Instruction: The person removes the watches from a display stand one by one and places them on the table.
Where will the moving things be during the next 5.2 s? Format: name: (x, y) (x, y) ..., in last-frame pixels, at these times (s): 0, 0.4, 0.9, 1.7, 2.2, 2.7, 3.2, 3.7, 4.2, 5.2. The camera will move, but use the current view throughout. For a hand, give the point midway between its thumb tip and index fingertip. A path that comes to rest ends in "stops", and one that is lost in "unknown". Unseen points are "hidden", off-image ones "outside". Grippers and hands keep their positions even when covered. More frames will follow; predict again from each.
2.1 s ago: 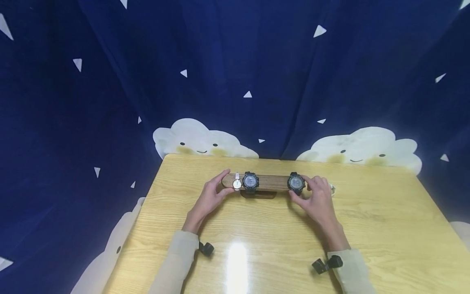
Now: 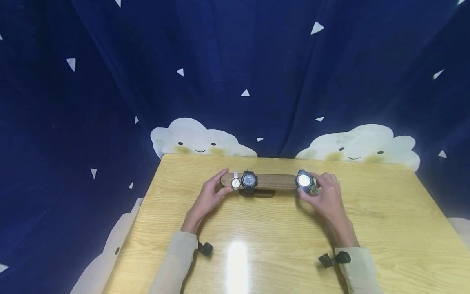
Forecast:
black digital sports watch: (305, 180) (307, 180) (312, 179) (320, 178) (330, 179) (338, 180) (345, 182) (349, 183) (351, 185) (348, 186)
right hand: (306, 183) (308, 182) (314, 181) (322, 180) (330, 181) (339, 181) (344, 183) (349, 185) (352, 187) (350, 189)

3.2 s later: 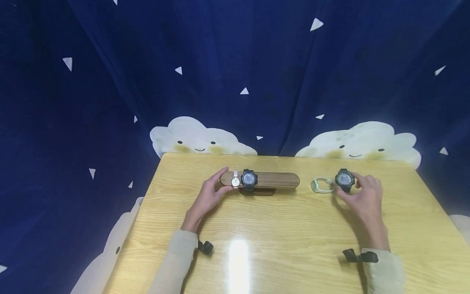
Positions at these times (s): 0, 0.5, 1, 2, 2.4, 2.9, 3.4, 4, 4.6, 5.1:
black digital sports watch: (345, 180) (349, 181) (351, 183) (349, 184) (346, 186) (347, 188) (346, 188) (347, 188) (351, 189) (351, 189)
right hand: (344, 181) (349, 182) (353, 185) (350, 187) (350, 187) (350, 187) (349, 188) (345, 184) (335, 182) (325, 182)

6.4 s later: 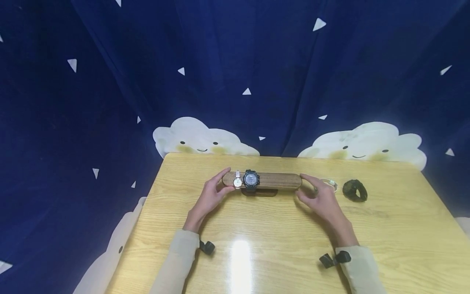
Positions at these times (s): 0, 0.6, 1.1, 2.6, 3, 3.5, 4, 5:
right hand: (301, 184) (294, 182) stops

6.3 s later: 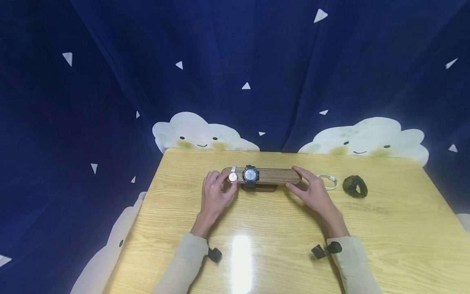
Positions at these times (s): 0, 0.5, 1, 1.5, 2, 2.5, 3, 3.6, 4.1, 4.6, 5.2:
small white analog watch: (233, 176) (232, 176) (230, 176) (225, 176) (225, 176) (221, 175) (217, 175) (214, 174) (210, 175) (208, 175) (206, 176)
left hand: (236, 175) (235, 174) (232, 175) (228, 177) (227, 177) (224, 176) (220, 175) (216, 175) (212, 175) (210, 175) (208, 176)

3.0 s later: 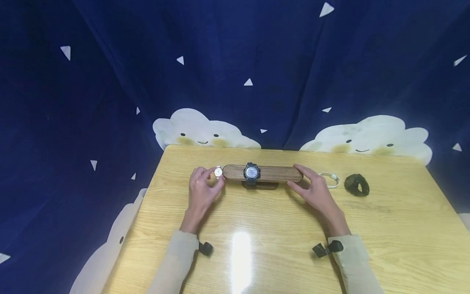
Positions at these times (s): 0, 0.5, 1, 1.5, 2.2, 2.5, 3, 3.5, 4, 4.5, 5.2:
small white analog watch: (218, 172) (215, 171) (211, 172) (209, 172) (207, 174) (210, 175) (211, 176) (210, 176) (208, 177) (209, 178) (204, 178)
left hand: (221, 173) (217, 172) (213, 173) (211, 173) (209, 174) (212, 175) (214, 176) (212, 176) (212, 177) (212, 176) (216, 173)

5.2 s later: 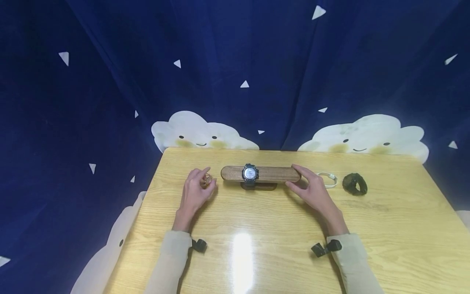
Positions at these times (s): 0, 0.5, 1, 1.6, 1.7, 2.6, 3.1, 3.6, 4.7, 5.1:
left hand: (215, 174) (220, 174) (227, 175) (233, 177) (234, 177) (242, 178) (245, 177) (248, 176) (252, 175) (252, 175)

